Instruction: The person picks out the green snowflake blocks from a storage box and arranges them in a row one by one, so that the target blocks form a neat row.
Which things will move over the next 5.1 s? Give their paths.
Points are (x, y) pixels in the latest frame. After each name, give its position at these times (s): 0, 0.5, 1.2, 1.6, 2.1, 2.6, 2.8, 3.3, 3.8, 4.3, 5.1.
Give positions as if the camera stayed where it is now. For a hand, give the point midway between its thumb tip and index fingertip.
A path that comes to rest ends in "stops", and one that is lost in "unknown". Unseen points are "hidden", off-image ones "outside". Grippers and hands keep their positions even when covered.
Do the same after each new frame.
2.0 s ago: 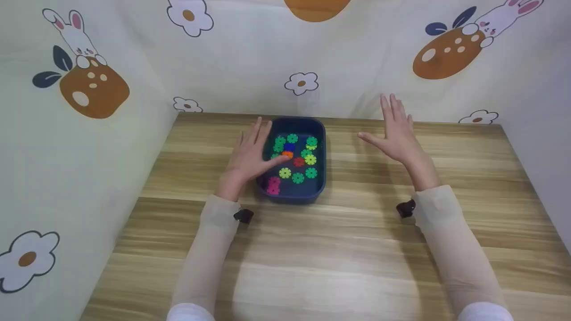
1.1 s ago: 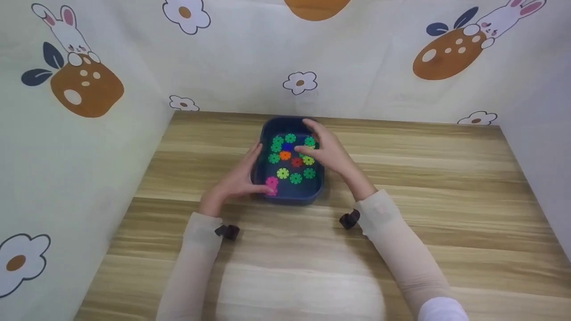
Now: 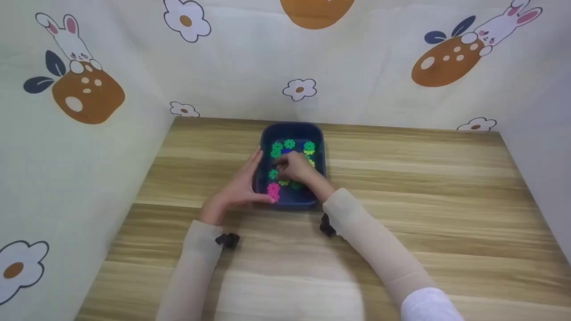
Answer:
green snowflake block: (274, 174) (274, 179) (275, 173) (275, 159) (290, 142) (317, 130) (328, 127) (353, 125) (358, 133) (355, 143) (351, 152)
right hand: (272, 173) (270, 179) (271, 170) (273, 157) (290, 139) (318, 127) (328, 125) (355, 125) (360, 133) (356, 141) (352, 149)

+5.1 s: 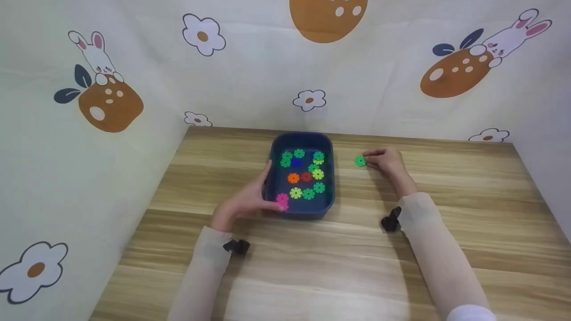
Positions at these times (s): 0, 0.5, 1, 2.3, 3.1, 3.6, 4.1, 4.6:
green snowflake block: (285, 162) (285, 162) (285, 162) (285, 162) (284, 169) (281, 174) (280, 178) (279, 182)
right hand: (361, 159) (365, 153) (359, 142) (292, 151) (284, 167) (280, 175) stops

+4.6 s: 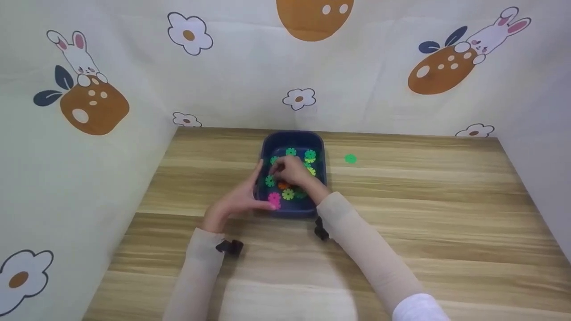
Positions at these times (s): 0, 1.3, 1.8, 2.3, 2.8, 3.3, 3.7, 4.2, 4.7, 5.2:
green snowflake block: (270, 181) (277, 169) (282, 163) (291, 153) (306, 145) (328, 139) (346, 139) (360, 145) (362, 154) (362, 157)
right hand: (268, 177) (276, 165) (282, 160) (291, 151) (306, 142) (329, 137) (348, 139) (362, 145) (364, 154) (364, 157)

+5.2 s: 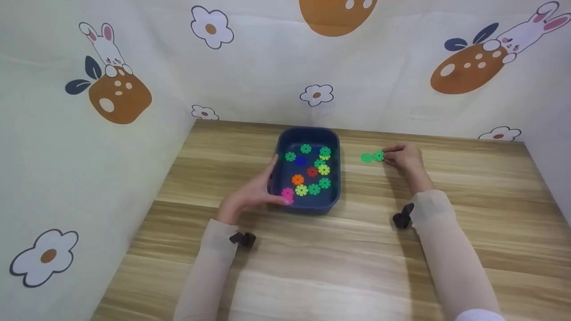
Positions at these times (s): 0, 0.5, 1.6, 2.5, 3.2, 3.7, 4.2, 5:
green snowflake block: (290, 157) (290, 157) (290, 157) (290, 157) (290, 157) (287, 174) (285, 176) (282, 177)
right hand: (380, 156) (383, 155) (348, 134) (300, 139) (290, 151) (285, 171) stops

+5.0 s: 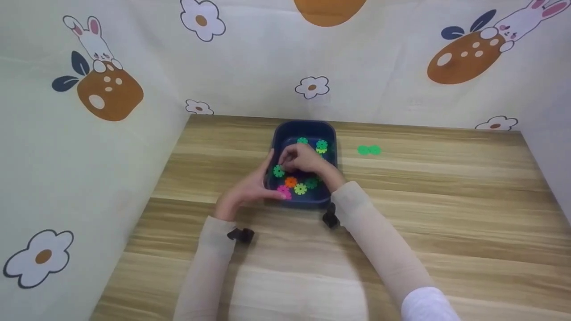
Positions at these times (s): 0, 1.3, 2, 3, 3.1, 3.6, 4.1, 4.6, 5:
green snowflake block: (278, 171) (293, 147) (317, 134) (360, 124) (365, 124) (382, 128) (387, 136) (389, 143) (388, 147)
right hand: (277, 167) (293, 145) (318, 132) (363, 123) (367, 124) (385, 128) (390, 137) (390, 143) (391, 147)

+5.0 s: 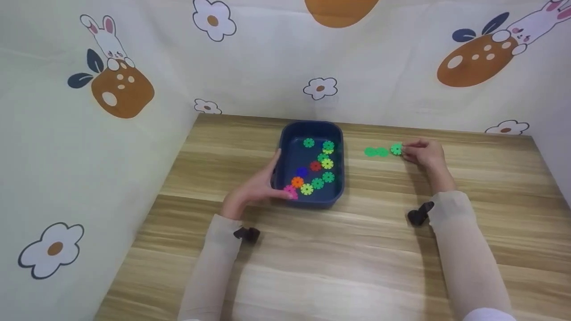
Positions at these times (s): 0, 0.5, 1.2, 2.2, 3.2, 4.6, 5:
green snowflake block: (309, 143) (309, 143) (309, 143) (309, 143) (309, 143) (304, 149) (302, 159)
right hand: (398, 149) (398, 151) (399, 149) (380, 131) (340, 128) (301, 150) (302, 159)

